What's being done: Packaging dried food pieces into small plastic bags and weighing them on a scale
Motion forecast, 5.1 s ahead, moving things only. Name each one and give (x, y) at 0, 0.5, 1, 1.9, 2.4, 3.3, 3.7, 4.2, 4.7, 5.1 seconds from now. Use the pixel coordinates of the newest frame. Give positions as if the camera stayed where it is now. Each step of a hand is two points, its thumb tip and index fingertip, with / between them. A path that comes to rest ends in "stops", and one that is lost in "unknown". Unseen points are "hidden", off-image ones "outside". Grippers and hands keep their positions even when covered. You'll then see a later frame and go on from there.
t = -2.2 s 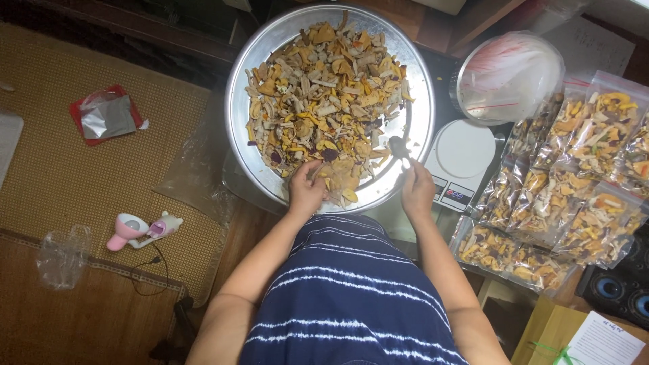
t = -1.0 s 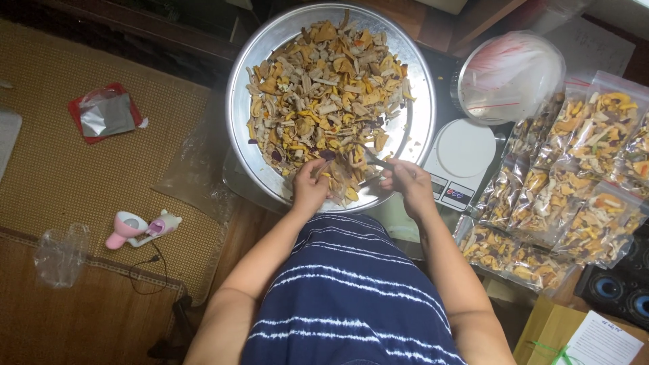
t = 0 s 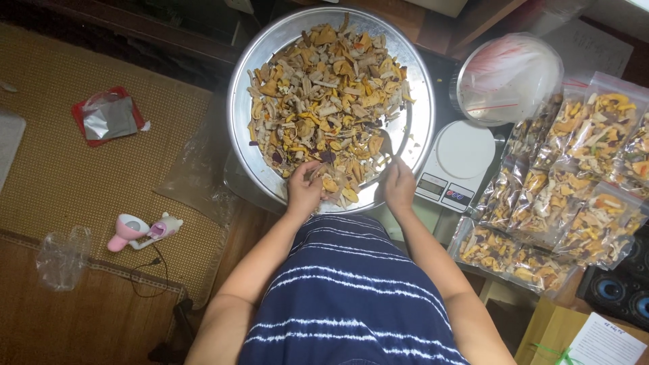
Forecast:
metal spoon: (388, 149) (370, 162) (361, 177) (395, 168) (370, 180) (341, 188) (396, 157) (363, 167) (365, 165) (344, 183)
right hand: (395, 166)/(393, 155) (385, 164)/(379, 158) (378, 181)/(372, 174) (404, 186)/(403, 176) (380, 177)/(377, 172) (350, 203)/(343, 193) (410, 172)/(406, 163) (376, 169)/(372, 163) (386, 168)/(380, 162) (360, 192)/(353, 183)

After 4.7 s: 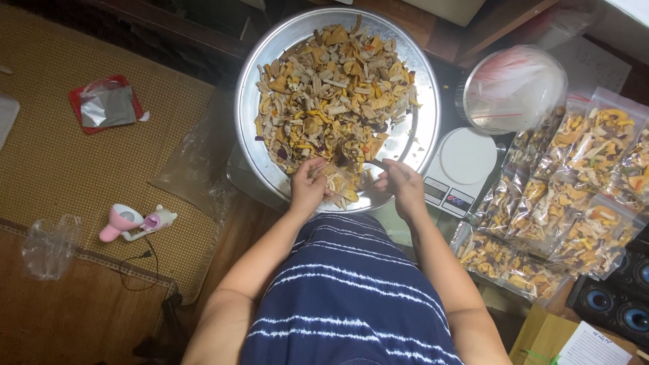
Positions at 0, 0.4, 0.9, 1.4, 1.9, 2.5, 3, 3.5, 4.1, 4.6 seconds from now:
metal spoon: (371, 162) (351, 180) (341, 182) (401, 166) (382, 166) stops
small clear zip bag of dried food: (342, 185) (343, 186) (337, 188) (332, 184) (357, 187) (462, 170) (466, 161) stops
left hand: (322, 178)/(321, 158) (327, 173)/(324, 157) (323, 179)/(319, 154) (310, 177)/(308, 146) (337, 183)/(340, 152) (379, 189)/(385, 171) (368, 186)/(373, 174) (373, 189)/(377, 178) stops
right hand: (392, 167)/(386, 161) (366, 189)/(359, 180) (363, 203)/(349, 191) (417, 183)/(412, 175) (382, 197)/(385, 183) (479, 191)/(484, 183) (479, 190)/(479, 185) (475, 203)/(474, 203) (467, 199)/(473, 199) (461, 189)/(464, 190)

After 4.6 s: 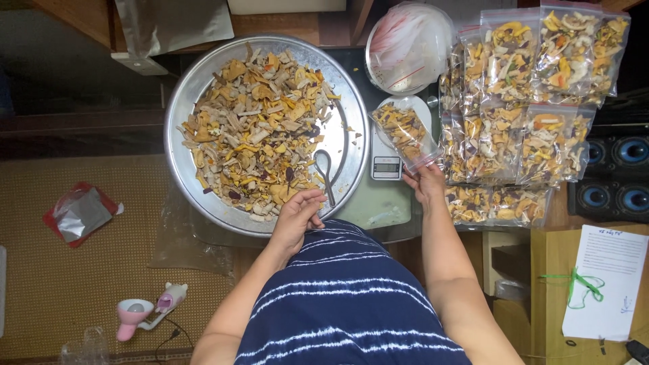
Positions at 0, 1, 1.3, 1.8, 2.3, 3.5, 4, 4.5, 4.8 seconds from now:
small clear zip bag of dried food: (406, 135) (403, 132) (403, 132) (402, 132) (398, 131) (391, 130) stops
right hand: (417, 158)/(421, 158) (376, 194)/(375, 189) (422, 177)/(426, 174) (419, 160)/(423, 150) (404, 163)/(407, 151) (395, 151)/(395, 148) (398, 151)/(410, 144) (398, 148)/(406, 141) (415, 163)/(421, 159)

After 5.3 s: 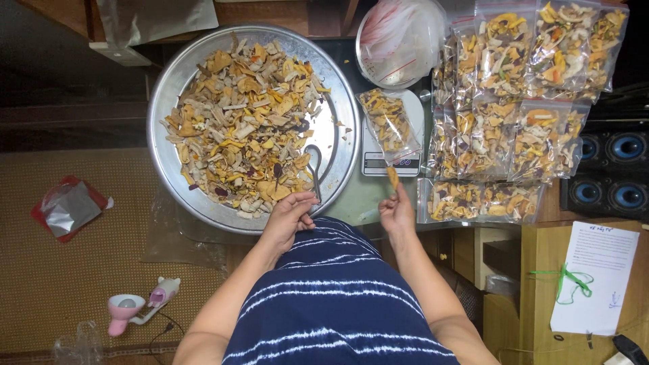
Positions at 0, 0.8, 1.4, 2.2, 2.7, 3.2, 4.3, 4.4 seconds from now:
small clear zip bag of dried food: (389, 125) (389, 125) (389, 125) (398, 121) (359, 156) (331, 206) (326, 213) (326, 213)
left hand: (310, 203)/(312, 195) (309, 203)/(311, 195) (307, 201)/(310, 194) (306, 200)/(309, 192) (302, 193)/(297, 177) (302, 198)/(328, 187) (318, 203)/(324, 196) (319, 203)/(323, 195)
right hand: (403, 181)/(398, 191) (400, 178)/(403, 174) (400, 175)/(401, 175) (408, 143)/(407, 146) (390, 171)/(385, 172) (365, 205)/(360, 207) (336, 203)/(347, 167) (335, 201)/(347, 166)

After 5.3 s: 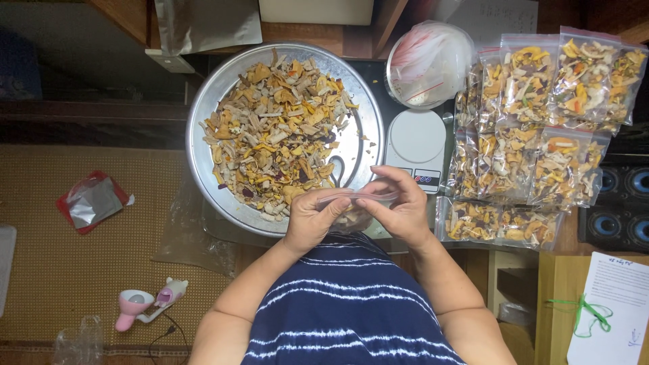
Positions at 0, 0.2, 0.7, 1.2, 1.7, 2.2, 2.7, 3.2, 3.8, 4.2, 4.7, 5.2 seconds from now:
left hand: (351, 202)/(351, 194) (351, 202)/(352, 194) (353, 202)/(354, 194) (350, 200)/(351, 190) (349, 199)/(351, 191) (350, 199)/(351, 192) (352, 199)/(353, 191) (350, 200)/(350, 193) (333, 191)/(338, 184) (332, 191)/(336, 184) (336, 194)/(336, 188) (346, 198)/(343, 190)
right hand: (352, 202)/(369, 167) (352, 202)/(368, 167) (353, 202)/(368, 168) (359, 199)/(370, 170) (367, 195)/(378, 168) (356, 200)/(374, 165) (358, 195)/(376, 162) (355, 196)/(375, 164) (363, 189)/(385, 159) (362, 189)/(385, 158) (359, 190)/(381, 160) (349, 194)/(371, 162)

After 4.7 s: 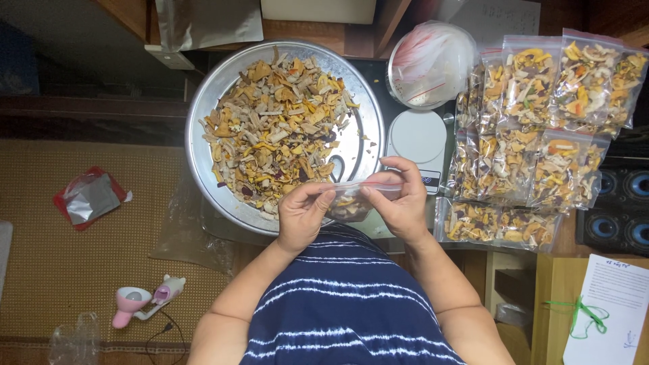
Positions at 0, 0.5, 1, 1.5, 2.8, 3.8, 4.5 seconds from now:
small clear zip bag of dried food: (350, 203) (348, 203) (347, 203) (346, 201) (345, 204) (334, 178) (335, 192)
left hand: (338, 193)/(338, 187) (348, 198)/(345, 189) (343, 194)/(341, 189) (339, 193)/(337, 188) (338, 182)/(337, 173) (340, 204)/(329, 177) (331, 181)/(326, 166)
right hand: (361, 189)/(383, 160) (351, 193)/(373, 162) (355, 193)/(375, 156) (370, 187)/(386, 166) (355, 172)/(368, 149) (343, 209)/(346, 176) (339, 223)/(343, 187)

